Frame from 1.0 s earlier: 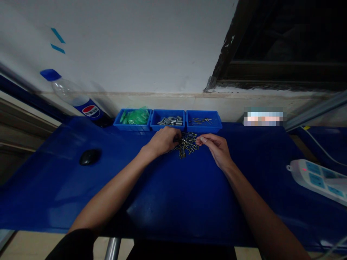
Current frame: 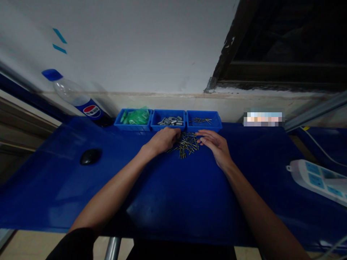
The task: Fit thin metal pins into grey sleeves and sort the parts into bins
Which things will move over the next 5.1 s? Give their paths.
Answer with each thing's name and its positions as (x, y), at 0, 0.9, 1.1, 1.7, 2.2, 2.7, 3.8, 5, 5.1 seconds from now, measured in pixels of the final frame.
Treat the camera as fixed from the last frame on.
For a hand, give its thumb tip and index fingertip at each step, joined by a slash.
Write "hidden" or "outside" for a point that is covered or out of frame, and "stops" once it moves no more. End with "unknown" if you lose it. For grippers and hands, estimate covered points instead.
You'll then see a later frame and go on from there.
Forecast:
left hand: (172, 140)/(178, 140) (184, 141)/(188, 139) (185, 142)/(190, 140) (167, 144)/(175, 141) (175, 140)/(184, 137) (191, 139)/(191, 135) (175, 141)/(181, 141) (192, 142)/(192, 134) (192, 141)/(192, 135)
right hand: (201, 139)/(198, 132) (195, 144)/(193, 140) (194, 145)/(194, 142) (201, 137)/(203, 125) (200, 137)/(200, 131) (195, 144)/(194, 138) (201, 137)/(200, 129) (194, 144)/(194, 139) (195, 143)/(194, 140)

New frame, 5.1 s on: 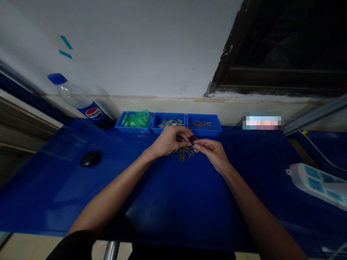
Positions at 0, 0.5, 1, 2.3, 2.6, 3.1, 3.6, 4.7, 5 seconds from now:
thin metal pin: hidden hidden hidden hidden hidden hidden (187, 141) (193, 141) (194, 143)
left hand: (192, 144)/(192, 138) (177, 142)/(183, 143) (179, 138)/(185, 139) (182, 139)/(187, 138) (175, 143)/(181, 141) (178, 141)/(186, 139) (186, 142)/(188, 140) (194, 141)/(190, 143) (192, 144)/(190, 146)
right hand: (195, 146)/(194, 142) (200, 141)/(200, 130) (200, 142)/(199, 133) (197, 143)/(197, 138) (200, 141)/(202, 128) (200, 140)/(200, 132) (197, 142)/(196, 136) (196, 144)/(195, 138) (198, 143)/(197, 139)

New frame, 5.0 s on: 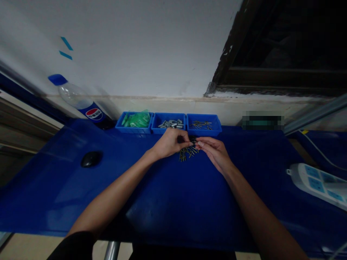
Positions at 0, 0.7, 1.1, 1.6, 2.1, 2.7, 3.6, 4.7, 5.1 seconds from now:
left hand: (193, 144)/(190, 146) (178, 142)/(185, 143) (176, 140)/(184, 138) (187, 139)/(194, 133) (190, 145)/(196, 137) (178, 141)/(185, 141) (190, 141)/(196, 134) (178, 140)/(183, 142) (186, 142)/(192, 135)
right hand: (198, 143)/(197, 139) (200, 141)/(201, 129) (200, 141)/(199, 132) (197, 143)/(195, 137) (196, 145)/(195, 142) (200, 141)/(199, 132) (197, 143)/(195, 138) (200, 141)/(198, 132) (196, 144)/(194, 138)

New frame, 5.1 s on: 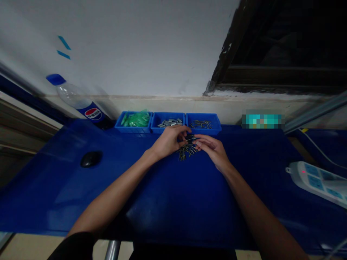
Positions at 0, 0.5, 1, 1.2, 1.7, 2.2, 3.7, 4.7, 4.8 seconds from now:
thin metal pin: hidden hidden hidden hidden hidden hidden (182, 136) (194, 136) hidden
left hand: (186, 142)/(191, 134) (188, 145)/(191, 137) (175, 151)/(179, 144) (168, 154)/(175, 148) (177, 139)/(186, 137) (189, 142)/(192, 135) (179, 139)/(183, 137) (185, 140)/(190, 137) (183, 139)/(188, 136)
right hand: (196, 143)/(194, 137) (197, 142)/(195, 138) (201, 139)/(200, 132) (201, 139)/(200, 132) (200, 139)/(199, 133) (195, 144)/(193, 140) (196, 142)/(194, 138) (200, 140)/(199, 134) (202, 139)/(201, 130)

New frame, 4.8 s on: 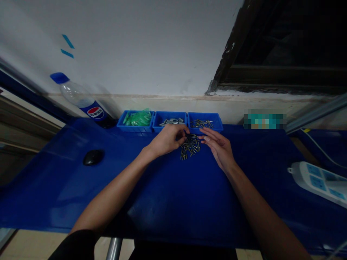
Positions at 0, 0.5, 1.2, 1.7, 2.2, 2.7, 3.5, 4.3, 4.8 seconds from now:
left hand: (185, 138)/(190, 135) (163, 155)/(179, 141) (189, 141)/(192, 136) (187, 142)/(190, 134) (175, 138)/(178, 139) (176, 137)/(181, 136) (192, 144)/(193, 140) (180, 140)/(184, 141) (183, 138)/(194, 134)
right hand: (203, 138)/(202, 130) (202, 139)/(201, 130) (198, 143)/(197, 137) (199, 142)/(198, 138) (201, 140)/(201, 131) (201, 140)/(200, 132) (198, 143)/(197, 141) (202, 140)/(202, 130) (201, 140)/(201, 132)

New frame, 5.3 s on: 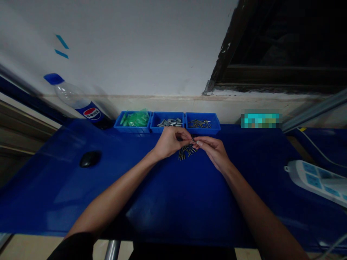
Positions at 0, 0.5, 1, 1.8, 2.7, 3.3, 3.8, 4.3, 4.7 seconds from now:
left hand: (194, 142)/(192, 141) (196, 141)/(191, 143) (182, 143)/(190, 140) (180, 138)/(190, 134) (182, 139)/(192, 136) (182, 142)/(189, 143) (180, 142)/(187, 144) (189, 138)/(190, 137) (180, 139)/(188, 138)
right hand: (196, 142)/(194, 139) (200, 140)/(198, 139) (201, 139)/(201, 127) (202, 139)/(200, 131) (199, 141)/(199, 131) (196, 144)/(191, 140) (197, 145)/(191, 143) (194, 144)/(192, 139) (203, 137)/(203, 126)

